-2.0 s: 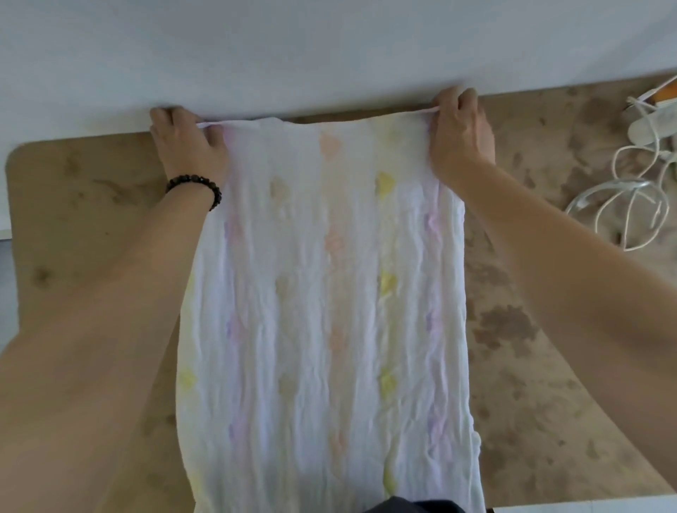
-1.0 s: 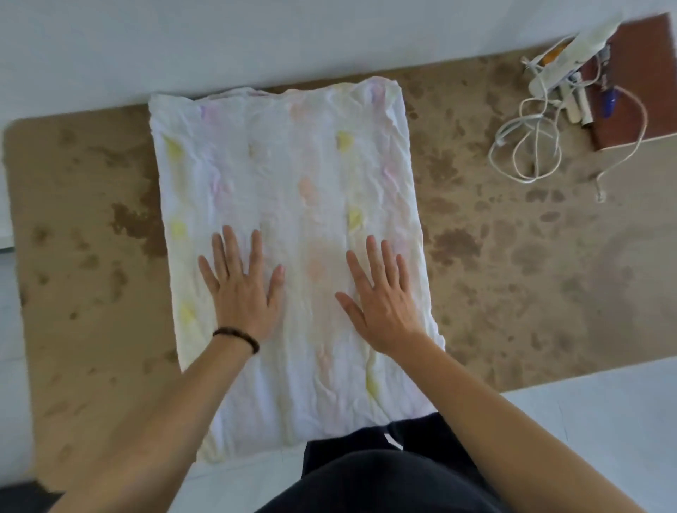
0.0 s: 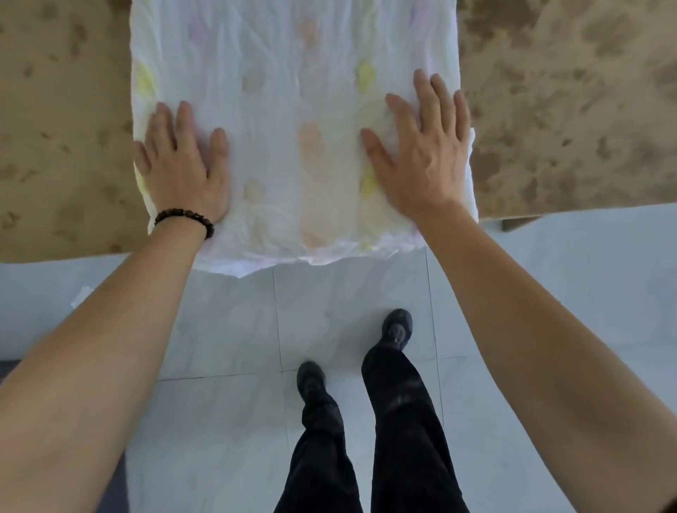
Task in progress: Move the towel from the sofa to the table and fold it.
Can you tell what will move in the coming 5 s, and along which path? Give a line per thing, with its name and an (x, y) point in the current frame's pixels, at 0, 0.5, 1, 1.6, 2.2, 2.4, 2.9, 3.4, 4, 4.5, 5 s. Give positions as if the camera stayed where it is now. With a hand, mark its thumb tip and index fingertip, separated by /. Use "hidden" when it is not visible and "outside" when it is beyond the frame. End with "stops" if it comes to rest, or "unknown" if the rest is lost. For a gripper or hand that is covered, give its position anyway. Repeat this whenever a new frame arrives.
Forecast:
white towel with pastel stripes: (304, 116) (304, 187) (309, 202) (295, 248) (191, 252) (214, 153) (276, 12) (285, 42) (284, 23) (291, 11) (289, 1)
left hand: (218, 133)/(183, 106) (248, 256)/(137, 256) (261, 267)/(243, 254) (232, 382)/(233, 357) (56, 386)/(63, 337) (77, 286)/(80, 271) (135, 27)/(99, 42) (203, 116)/(197, 112) (170, 80)/(159, 80) (185, 12)/(166, 14) (253, 161)/(234, 120)
right hand: (371, 125)/(397, 98) (377, 258)/(435, 227) (377, 291)/(394, 286) (395, 357)/(398, 338) (446, 419)/(454, 396) (456, 286)/(458, 278) (409, 33)/(425, 59) (380, 111)/(400, 85) (361, 36)/(390, 20) (393, 10)/(433, 5) (300, 167)/(309, 118)

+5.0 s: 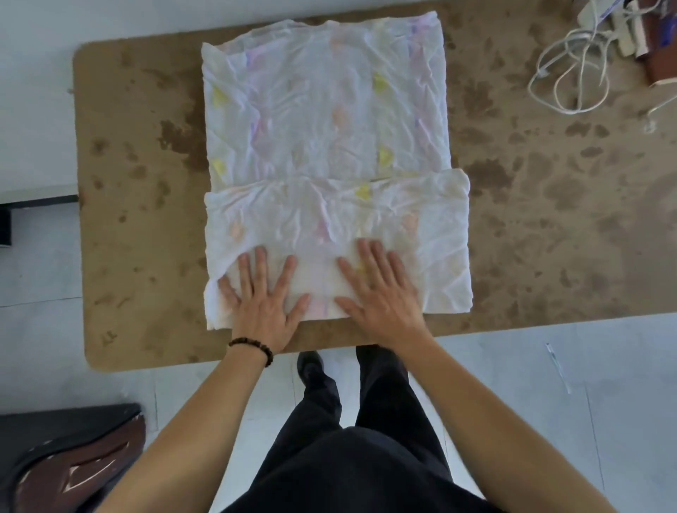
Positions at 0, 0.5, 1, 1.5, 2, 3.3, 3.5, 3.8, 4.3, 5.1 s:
white towel with pastel stripes: (332, 178) (332, 183) (313, 242) (281, 341) (322, 219) (324, 196) (323, 198) (325, 200) (315, 205) (313, 182)
left hand: (305, 292)/(287, 256) (265, 323)/(273, 289) (219, 354)/(242, 323) (180, 392)/(193, 374) (214, 148)/(220, 161) (295, 152)/(283, 124) (296, 155)/(282, 127) (300, 157)/(285, 128) (379, 265)/(379, 242) (373, 220)/(376, 212)
right hand: (340, 296)/(345, 256) (404, 324)/(397, 281) (423, 349)/(417, 324) (422, 402)/(420, 369) (418, 137)/(423, 150) (366, 152)/(388, 117) (387, 148)/(415, 118) (398, 155)/(432, 121) (451, 176)/(469, 173) (399, 98)/(400, 108)

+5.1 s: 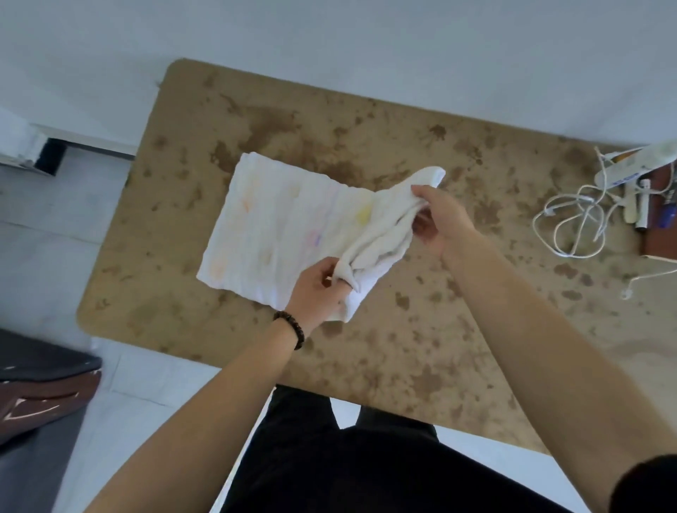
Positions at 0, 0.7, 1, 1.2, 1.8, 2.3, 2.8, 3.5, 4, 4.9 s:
white towel with pastel stripes: (312, 235) (240, 232) (251, 228) (257, 226) (262, 229) (204, 280) (25, 417) outside outside outside
left hand: (350, 285)/(355, 280) (173, 272)/(176, 258) (242, 221)/(239, 190) (248, 227)/(238, 196) (240, 196)/(233, 195) (161, 237)/(130, 207) outside outside outside outside
right hand: (408, 192)/(410, 197) (247, 177)/(244, 165) (267, 204)/(286, 171) (276, 196)/(312, 163) (284, 221)/(320, 215) (243, 260)/(282, 227) (77, 392)/(80, 304) outside outside outside

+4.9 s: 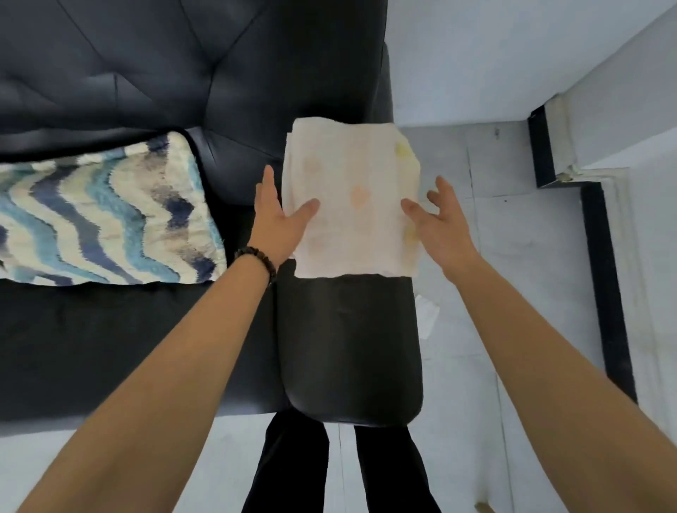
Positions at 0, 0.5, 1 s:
white towel with pastel stripes: (351, 199) (361, 220) (357, 214)
left hand: (319, 198)/(269, 167) (337, 243)/(311, 220) (338, 216)/(328, 182)
right hand: (408, 197)/(440, 174) (412, 237)/(429, 213) (378, 212)/(394, 178)

